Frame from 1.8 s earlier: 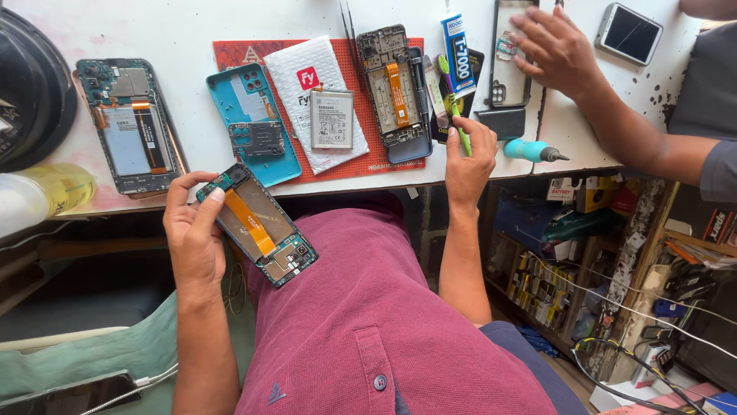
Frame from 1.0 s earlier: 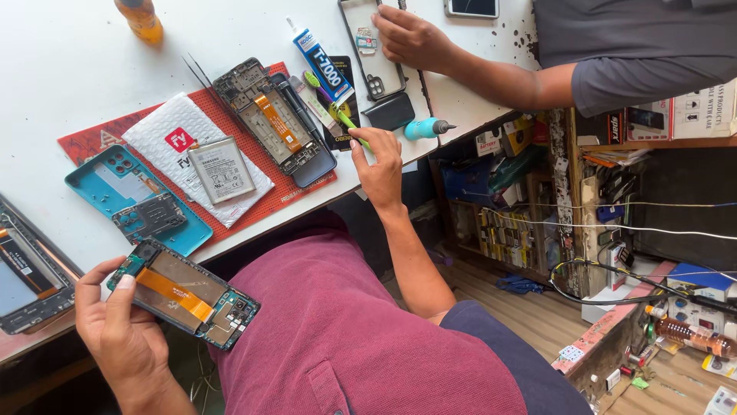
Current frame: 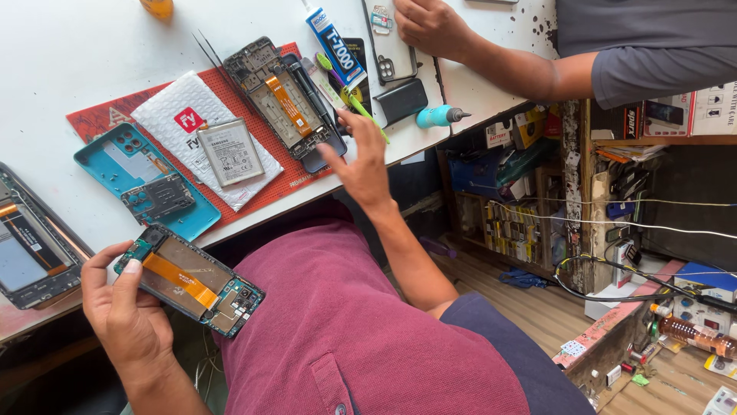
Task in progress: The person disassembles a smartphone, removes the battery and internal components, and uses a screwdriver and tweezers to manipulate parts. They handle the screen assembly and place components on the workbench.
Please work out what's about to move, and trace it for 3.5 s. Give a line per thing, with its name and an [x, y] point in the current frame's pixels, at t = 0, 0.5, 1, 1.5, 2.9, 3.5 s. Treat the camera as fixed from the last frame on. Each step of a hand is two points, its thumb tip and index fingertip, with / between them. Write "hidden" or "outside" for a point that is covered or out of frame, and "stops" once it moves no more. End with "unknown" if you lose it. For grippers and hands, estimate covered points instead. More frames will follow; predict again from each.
opened phone with teal circuit board and orange ribbon: [189, 280] [191, 294] [190, 307] [186, 314] stops
bare dark phone frame with orange ribbon: [278, 99] [269, 98] [297, 66] [271, 110] [175, 157] [235, 119]
left hand: [134, 267]/[122, 246] [133, 280]/[122, 261] [132, 295]/[121, 279] [131, 304]/[120, 287] [124, 307]/[114, 292] [135, 300]/[124, 284]
right hand: [322, 148]/[340, 113] [277, 152]/[310, 95] [319, 117]/[329, 78] [285, 159]/[308, 103] [212, 206]/[214, 127] [277, 154]/[265, 103]

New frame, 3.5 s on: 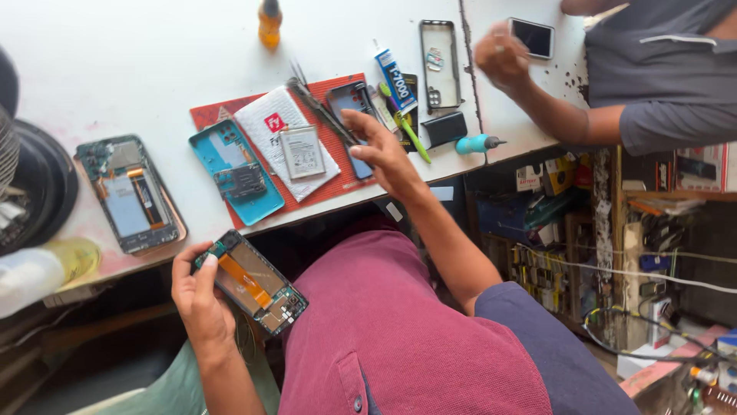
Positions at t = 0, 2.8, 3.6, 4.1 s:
opened phone with teal circuit board and orange ribbon: [250, 282] [420, 173] [370, 156] [316, 144]
small black phone speaker cover: [371, 114] [371, 114] [371, 114] [355, 104]
left hand: [213, 256]/[206, 242] [426, 161]/[422, 150] [363, 122]/[358, 102] [306, 110]/[302, 88]
right hand: [352, 149]/[345, 109] outside [446, 103]/[447, 86] [375, 81]/[372, 44]

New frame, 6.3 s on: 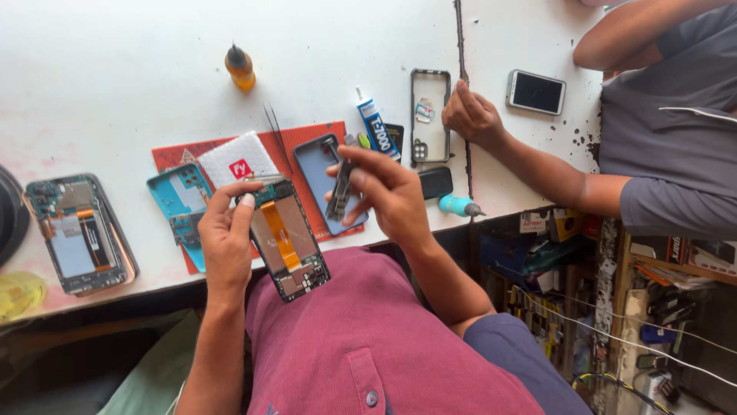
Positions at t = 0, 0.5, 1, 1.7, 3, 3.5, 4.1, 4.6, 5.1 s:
small black phone speaker cover: [342, 187] [405, 261] [318, 177] [335, 177] [277, 196] [270, 201] [265, 198] [280, 206] [302, 198]
left hand: [248, 198]/[256, 186] [255, 209]/[265, 197] [254, 194]/[256, 189] [261, 196]/[262, 190] [249, 192]/[268, 184] [242, 196]/[266, 191] [259, 203]/[268, 186] [280, 220]/[275, 190] [274, 225]/[273, 194]
right hand: [358, 173]/[343, 149] [430, 249]/[449, 221] [339, 194]/[347, 180] [336, 169]/[343, 139] [294, 205]/[276, 189] [287, 213]/[271, 199] [287, 213]/[270, 200] [298, 217]/[281, 208] [310, 211]/[303, 171]

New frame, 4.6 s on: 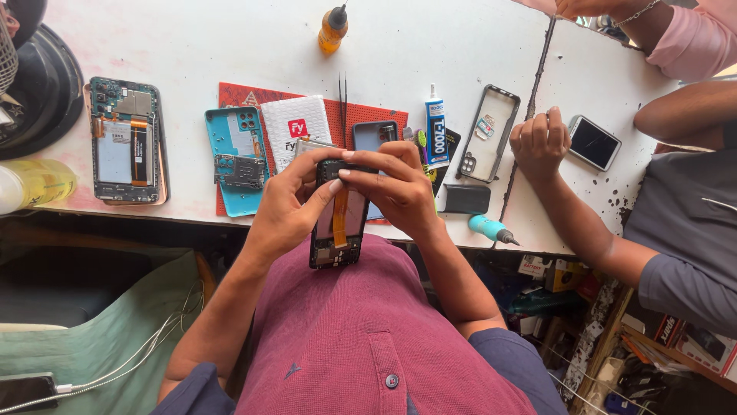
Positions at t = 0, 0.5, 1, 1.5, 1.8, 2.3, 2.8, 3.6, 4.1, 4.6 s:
opened phone with teal circuit board and orange ribbon: [340, 213] [340, 214] [338, 212] [338, 214] [340, 215] [345, 216] [346, 227] [347, 227] [341, 149] [315, 148]
small black phone speaker cover: [346, 171] [372, 170] [391, 165] [351, 171] [343, 172] [351, 178] [349, 197] [348, 201] [291, 168] [321, 207]
left hand: [338, 184]/[343, 154] [333, 187]/[340, 157] [326, 170]/[335, 155] [317, 169]/[339, 157] [332, 181]/[343, 156] [334, 185]/[342, 163] [335, 206]/[343, 184] [336, 212]/[340, 188] [299, 170]/[286, 130] [314, 207]/[313, 164]
right hand: [352, 188]/[344, 173] [369, 185]/[380, 144] [398, 170]/[410, 147] [366, 183]/[367, 164] [357, 187]/[358, 165] [385, 179]/[389, 153] [381, 202]/[378, 182] [372, 208]/[371, 191] [396, 160]/[404, 126] [397, 130]/[394, 110]

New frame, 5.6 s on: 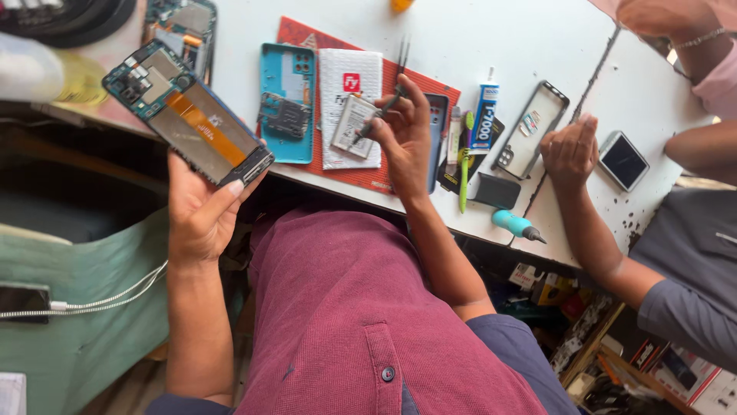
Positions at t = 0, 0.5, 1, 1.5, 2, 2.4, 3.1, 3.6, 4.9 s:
opened phone with teal circuit board and orange ribbon: [189, 116] [192, 120] [193, 116] [193, 116] [193, 113] [205, 109] [281, 102] [323, 107] [327, 112]
small black phone speaker cover: [248, 169] [247, 165] [248, 161] [249, 160] [252, 159] [258, 160] [312, 163] [346, 169] [349, 173]
black precision screwdriver: [379, 115] [330, 121] [331, 120] [332, 112] [295, 143] [320, 132] [356, 144] [434, 144] [412, 176]
left hand: [239, 186]/[197, 117] [244, 166]/[200, 120] [242, 162]/[202, 117] [243, 161]/[202, 116] [255, 162]/[201, 120] [269, 157]/[209, 114] [326, 157]/[285, 112] [357, 166]/[325, 115] [362, 167]/[333, 122]
right hand: [374, 124]/[405, 79] [323, 133]/[345, 110] [326, 131]/[348, 108] [329, 133]/[333, 96] [287, 147]/[295, 141] [304, 143]/[312, 139] [337, 154]/[345, 144] [425, 163]/[474, 128] [420, 185]/[448, 179]

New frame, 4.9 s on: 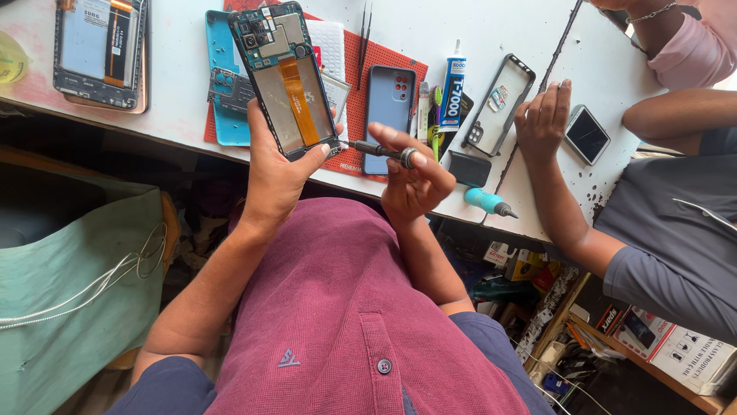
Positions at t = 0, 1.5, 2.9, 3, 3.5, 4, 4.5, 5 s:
opened phone with teal circuit board and orange ribbon: [284, 84] [262, 100] [143, 111] [144, 109] [155, 98] [229, 63] [247, 64] [254, 63]
small black phone speaker cover: [313, 151] [293, 162] [213, 170] [215, 167] [224, 152] [283, 118] [295, 117] [302, 124]
black precision screwdriver: [380, 151] [345, 146] [260, 129] [259, 129] [297, 115] [332, 115] [341, 121] [368, 124]
left hand: [327, 145]/[291, 95] [305, 154]/[267, 108] [210, 184]/[145, 113] [211, 182]/[148, 111] [226, 162]/[164, 102] [285, 126]/[237, 70] [293, 127]/[253, 71] [304, 130]/[261, 71]
right hand: [389, 160]/[418, 153] [345, 153]/[372, 142] [254, 131]/[257, 125] [257, 133]/[257, 126] [279, 127]/[278, 123] [302, 124]/[301, 117] [317, 126]/[312, 118] [369, 129]/[415, 113]

